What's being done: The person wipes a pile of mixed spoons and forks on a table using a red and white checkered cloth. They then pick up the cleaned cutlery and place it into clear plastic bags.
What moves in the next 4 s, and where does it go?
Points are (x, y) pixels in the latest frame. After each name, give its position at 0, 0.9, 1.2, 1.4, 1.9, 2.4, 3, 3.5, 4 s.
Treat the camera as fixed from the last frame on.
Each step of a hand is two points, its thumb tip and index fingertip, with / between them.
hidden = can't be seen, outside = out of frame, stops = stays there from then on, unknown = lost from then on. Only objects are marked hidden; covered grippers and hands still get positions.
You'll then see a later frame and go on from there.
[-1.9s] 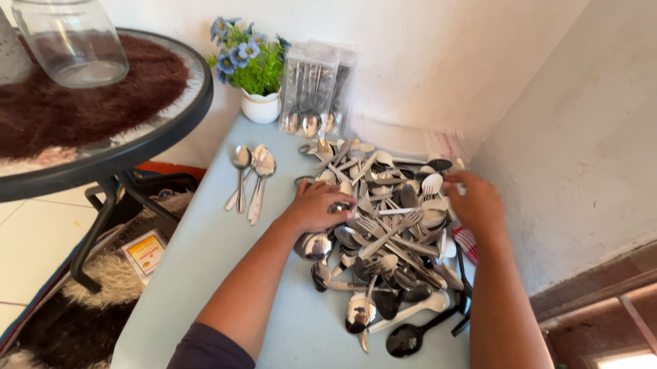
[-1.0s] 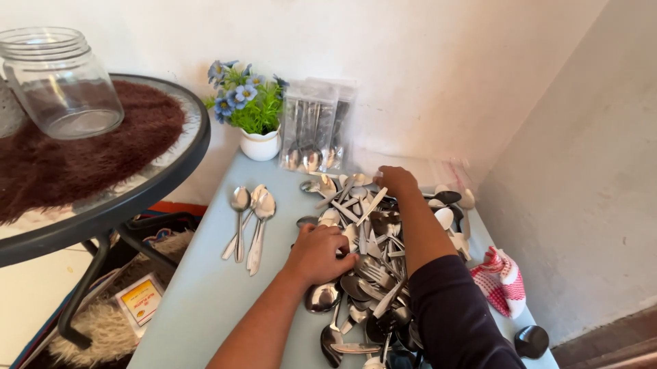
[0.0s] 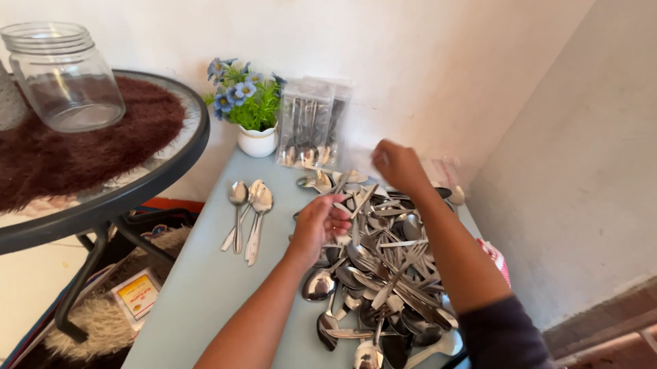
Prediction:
clear plastic zip bag: (361, 174) (352, 268) (354, 268) (353, 270) (352, 274) (361, 289) (364, 293) (378, 267) (377, 267)
pair of steel spoons: (257, 222) (257, 222) (257, 222) (257, 222) (257, 222) (257, 222) (257, 222) (259, 231) (264, 234)
left hand: (326, 200)/(341, 197) (352, 232)/(353, 214) (351, 233)/(353, 216) (352, 234)/(354, 218) (358, 236)/(360, 221) (374, 241)/(373, 207) (376, 244)/(370, 238) (368, 236)/(367, 229) (368, 238)/(367, 230)
right hand: (375, 162)/(374, 157) (380, 226)/(373, 202) (381, 222)/(377, 199) (382, 223)/(374, 201) (376, 223)/(379, 218) (376, 227)/(380, 229) (278, 239)/(268, 234) (262, 229)/(252, 233) (262, 234)/(257, 234)

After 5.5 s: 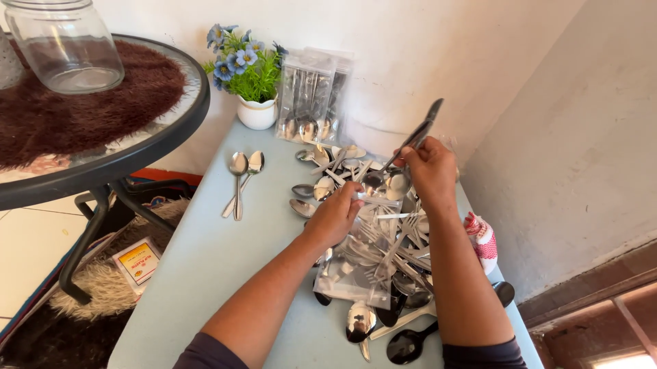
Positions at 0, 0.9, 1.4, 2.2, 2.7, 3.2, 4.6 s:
clear plastic zip bag: (361, 251) (361, 247) (358, 245) (357, 243) (358, 240) (361, 253) (359, 219)
pair of steel spoons: (404, 151) (394, 163) (375, 180) (371, 203) (369, 204) (371, 230) (360, 219)
left hand: (360, 204)/(361, 192) (358, 201)/(357, 184) (356, 196)/(354, 180) (359, 195)/(357, 177) (358, 187)/(355, 170) (369, 205)/(370, 186) (364, 216)/(350, 166)
right hand: (404, 149)/(404, 145) (414, 139)/(409, 136) (378, 177)/(382, 152) (386, 174)/(377, 160) (389, 168)/(386, 162) (403, 155)/(405, 123) (388, 183)/(388, 175)

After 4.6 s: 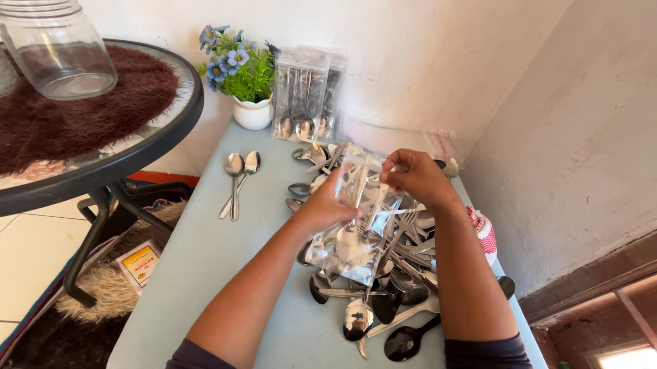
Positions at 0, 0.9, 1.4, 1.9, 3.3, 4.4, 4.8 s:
clear plastic zip bag: (356, 217) (360, 241) (358, 240) (356, 239) (350, 199) (304, 101) (315, 107)
pair of steel spoons: (357, 217) (357, 238) (354, 238) (352, 238) (346, 208) (305, 109) (316, 114)
left hand: (361, 215)/(347, 164) (353, 231)/(367, 188) (356, 230)/(364, 189) (355, 228)/(363, 188) (347, 190)/(324, 149) (292, 103)/(289, 97) (309, 115)/(304, 106)
right hand: (384, 180)/(385, 172) (386, 196)/(380, 190) (385, 193)/(382, 190) (405, 206)/(395, 202) (393, 169)/(394, 149) (416, 141)/(414, 132) (419, 143)/(416, 136)

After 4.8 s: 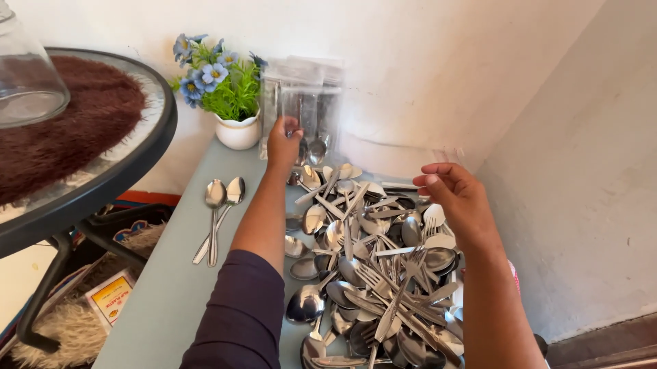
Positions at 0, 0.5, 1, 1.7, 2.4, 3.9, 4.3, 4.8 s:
clear plastic zip bag: hidden hidden hidden hidden hidden (345, 249) (344, 266) (343, 263)
pair of steel spoons: (218, 218) (218, 218) (223, 207) (236, 228) (235, 228) (241, 228) stops
left hand: (301, 133)/(297, 123) (282, 153)/(284, 147) (232, 200)/(232, 198) (243, 213)/(243, 187) (242, 211)/(241, 185) (341, 232)/(334, 183) (340, 202)/(341, 200) (334, 200)/(335, 201)
right hand: (430, 178)/(425, 169) (433, 186)/(428, 176) (413, 188)/(412, 181) (365, 177)/(371, 165) (377, 168)/(377, 166) (381, 214)/(371, 187) (371, 216)/(361, 188) (375, 213)/(366, 193)

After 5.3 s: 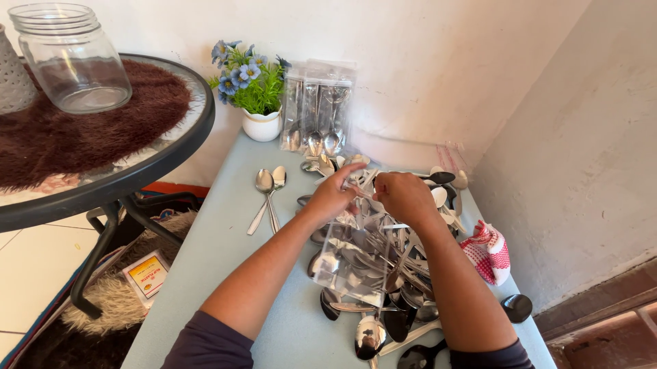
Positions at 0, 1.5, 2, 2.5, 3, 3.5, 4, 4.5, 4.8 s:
clear plastic zip bag: (355, 246) (392, 230) (390, 231) (368, 271) (372, 255) (370, 256) (370, 257) (358, 251) (362, 254)
pair of steel spoons: (267, 198) (264, 203) (264, 211) (290, 170) (414, 151) (422, 153) (411, 160) (381, 176) (390, 184)
left hand: (352, 189)/(364, 166) (382, 210)/(368, 207) (375, 204)/(363, 206) (375, 206)/(366, 205) (377, 204)/(366, 199) (376, 204)/(365, 197) (375, 204)/(364, 199) (368, 195)/(359, 188) (373, 200)/(366, 194)
right hand: (380, 197)/(379, 198) (278, 200)/(255, 205) (272, 212)/(268, 207) (279, 161)/(271, 157) (418, 147)/(420, 143) (425, 149)/(423, 146) (411, 157)/(409, 155) (384, 168)/(381, 171) (401, 167)/(423, 132)

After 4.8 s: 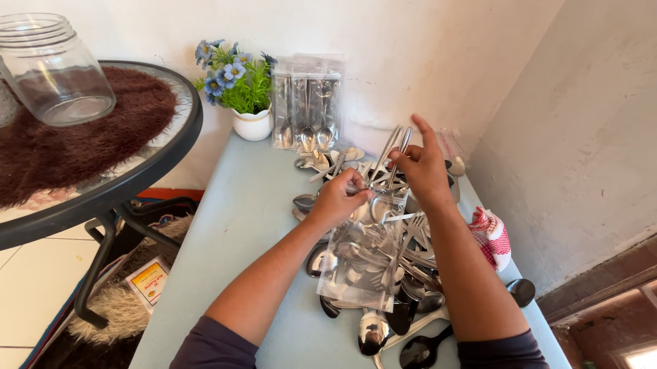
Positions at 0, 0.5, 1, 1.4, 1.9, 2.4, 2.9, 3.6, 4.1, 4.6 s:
clear plastic zip bag: (362, 249) (361, 238) (357, 232) (354, 233) (358, 244) (363, 246) (358, 230) stops
pair of steel spoons: (386, 176) (372, 190) (366, 191) (363, 196) (368, 219) (370, 218) (360, 233) stops
left hand: (370, 193)/(362, 187) (364, 183)/(355, 179) (361, 172)/(350, 169) (359, 171)/(350, 167) (373, 189)/(365, 182) (376, 190)/(370, 184) (361, 172)/(351, 168) (361, 172)/(351, 167) (360, 173)/(352, 169) (361, 171)/(355, 164)
right hand: (396, 158)/(416, 121) (381, 175)/(379, 159) (380, 179)/(375, 162) (377, 183)/(373, 169) (401, 150)/(403, 116) (395, 155)/(398, 134) (366, 162)/(365, 161) (365, 176)/(363, 169) (377, 179)/(378, 176) (378, 182)/(376, 176)

